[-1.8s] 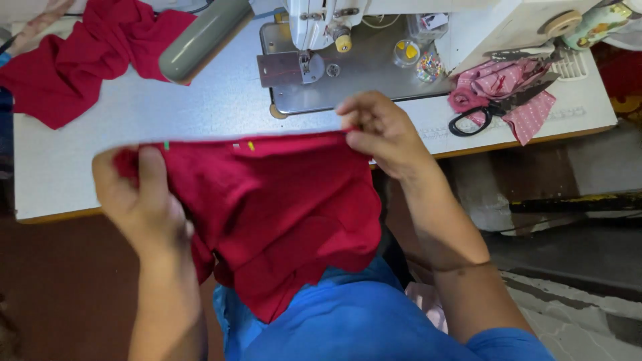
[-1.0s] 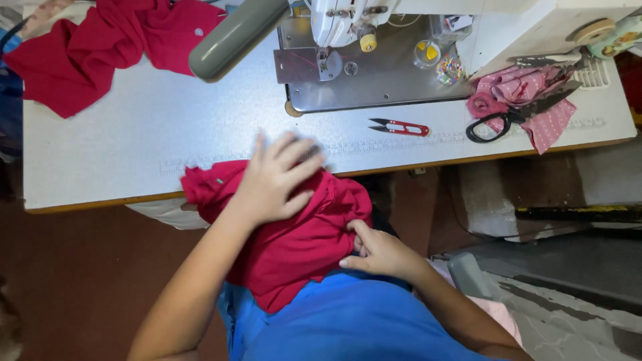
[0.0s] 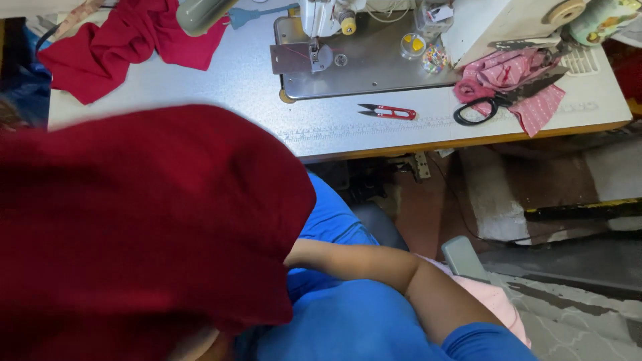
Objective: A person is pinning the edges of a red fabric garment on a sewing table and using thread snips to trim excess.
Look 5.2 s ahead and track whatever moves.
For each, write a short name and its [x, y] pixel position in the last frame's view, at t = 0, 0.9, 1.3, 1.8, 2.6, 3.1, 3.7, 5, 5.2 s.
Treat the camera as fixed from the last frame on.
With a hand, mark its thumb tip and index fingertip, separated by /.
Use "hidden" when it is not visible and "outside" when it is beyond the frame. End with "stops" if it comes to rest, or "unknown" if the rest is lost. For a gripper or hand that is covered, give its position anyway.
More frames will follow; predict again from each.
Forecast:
red fabric garment: [160, 231] [287, 229] [239, 271] [279, 229] [298, 231] [300, 231] [276, 215] [276, 228] [274, 231]
left hand: [119, 184]/[131, 176] [172, 228]/[178, 231] [134, 301]/[125, 291] [186, 260]/[190, 259] [246, 269]/[238, 245] [252, 262]/[260, 249] [236, 254]/[221, 235] [235, 258]/[228, 238] [231, 257]/[216, 237]
right hand: [335, 221]/[343, 187] [356, 212]/[349, 191] [336, 220]/[323, 212] [316, 219]/[307, 202] [354, 212]/[351, 186] [350, 181]/[343, 180] [285, 190]/[281, 189] [288, 220]/[282, 209] [295, 213]/[298, 219]

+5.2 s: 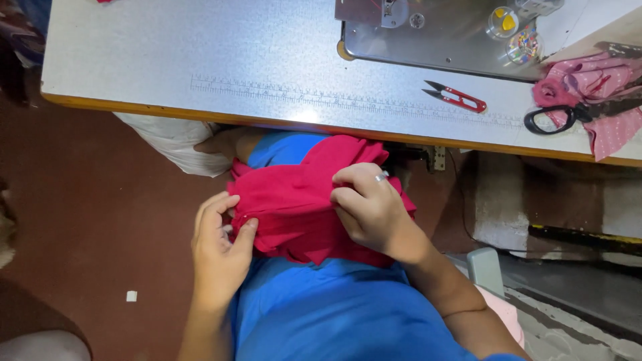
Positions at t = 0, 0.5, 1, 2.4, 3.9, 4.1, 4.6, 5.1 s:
red fabric garment: [306, 208] [308, 203] [307, 204] [310, 201] [224, 233] [338, 201] [329, 195] [324, 198]
left hand: [250, 224]/[238, 199] [255, 229]/[253, 218] [257, 231]/[254, 219] [263, 227]/[263, 226] [129, 253]/[137, 241] [260, 174]/[245, 150] [295, 190]/[295, 164] [283, 193]/[281, 172]
right hand: [338, 194]/[338, 200] [332, 208]/[334, 211] [332, 202]/[332, 205] [347, 200]/[356, 212] [314, 239]/[320, 235] [400, 142]/[400, 119] [360, 164]/[356, 157] [357, 163]/[351, 155]

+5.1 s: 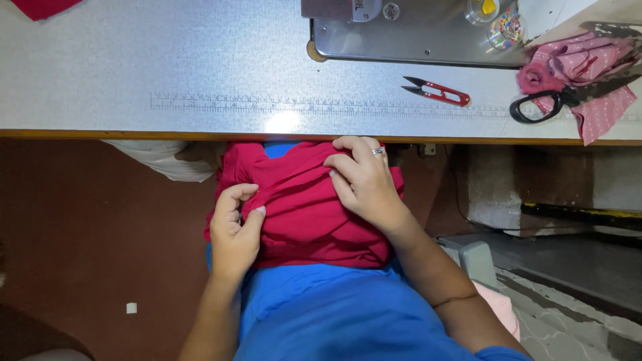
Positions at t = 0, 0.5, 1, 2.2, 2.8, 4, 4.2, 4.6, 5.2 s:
left hand: [260, 207]/[255, 185] [255, 209]/[249, 192] [260, 204]/[254, 190] [263, 209]/[252, 199] [266, 224]/[255, 208] [264, 202]/[267, 198] [266, 206]/[270, 197] [285, 198]/[287, 172] [262, 199]/[271, 187]
right hand: [335, 169]/[328, 161] [328, 196]/[322, 189] [328, 205]/[317, 193] [304, 175]/[304, 163] [323, 185]/[318, 186] [320, 192]/[312, 174] [320, 189]/[311, 171] [323, 183]/[321, 182] [315, 196]/[316, 197]

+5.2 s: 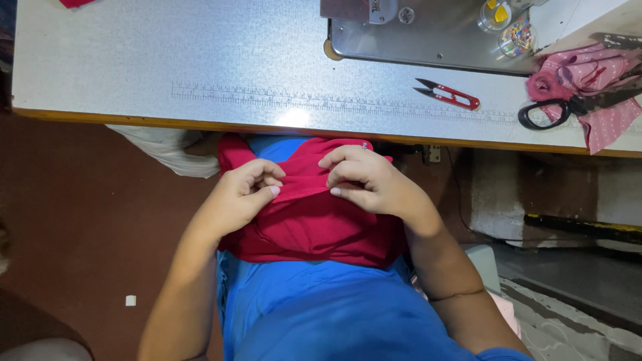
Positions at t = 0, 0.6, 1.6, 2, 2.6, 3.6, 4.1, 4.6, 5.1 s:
red fabric garment: [311, 206] [305, 206] [305, 211] [302, 208] [301, 210] [325, 205] [331, 201] [326, 202] [326, 204]
left hand: [275, 190]/[284, 179] [274, 206]/[270, 179] [265, 203]/[259, 184] [268, 208]/[256, 184] [267, 206]/[261, 185] [283, 165]/[293, 147] [327, 171]/[347, 152] [314, 177]/[311, 144] [313, 178]/[307, 146]
right hand: [328, 188]/[329, 189] [327, 170]/[335, 174] [296, 196]/[295, 172] [292, 201]/[302, 197] [297, 187]/[300, 183] [339, 161]/[343, 166] [340, 166]/[342, 166] [346, 173]/[340, 159] [350, 171]/[348, 158]

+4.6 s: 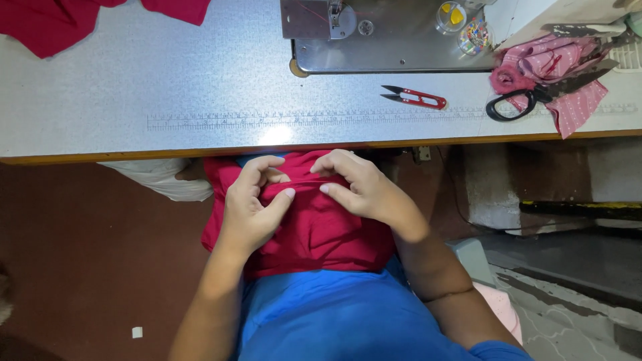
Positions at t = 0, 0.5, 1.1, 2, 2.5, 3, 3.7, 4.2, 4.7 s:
red fabric garment: [304, 216] [305, 218] [319, 218] [308, 214] [287, 221] stops
left hand: [290, 192]/[283, 162] [289, 194]/[280, 164] [290, 189]/[279, 167] [283, 188]/[270, 167] [274, 193]/[261, 170] [276, 195]/[263, 171] [275, 199]/[267, 174] [282, 200]/[271, 175] [285, 201]/[273, 177]
right hand: [321, 186]/[313, 173] [325, 183]/[322, 170] [485, 31]/[482, 15] [440, 44]/[432, 51] [295, 192]/[288, 192] [291, 197]/[288, 194] [298, 187]/[299, 187] [297, 185]/[297, 191] [294, 189]/[294, 193]

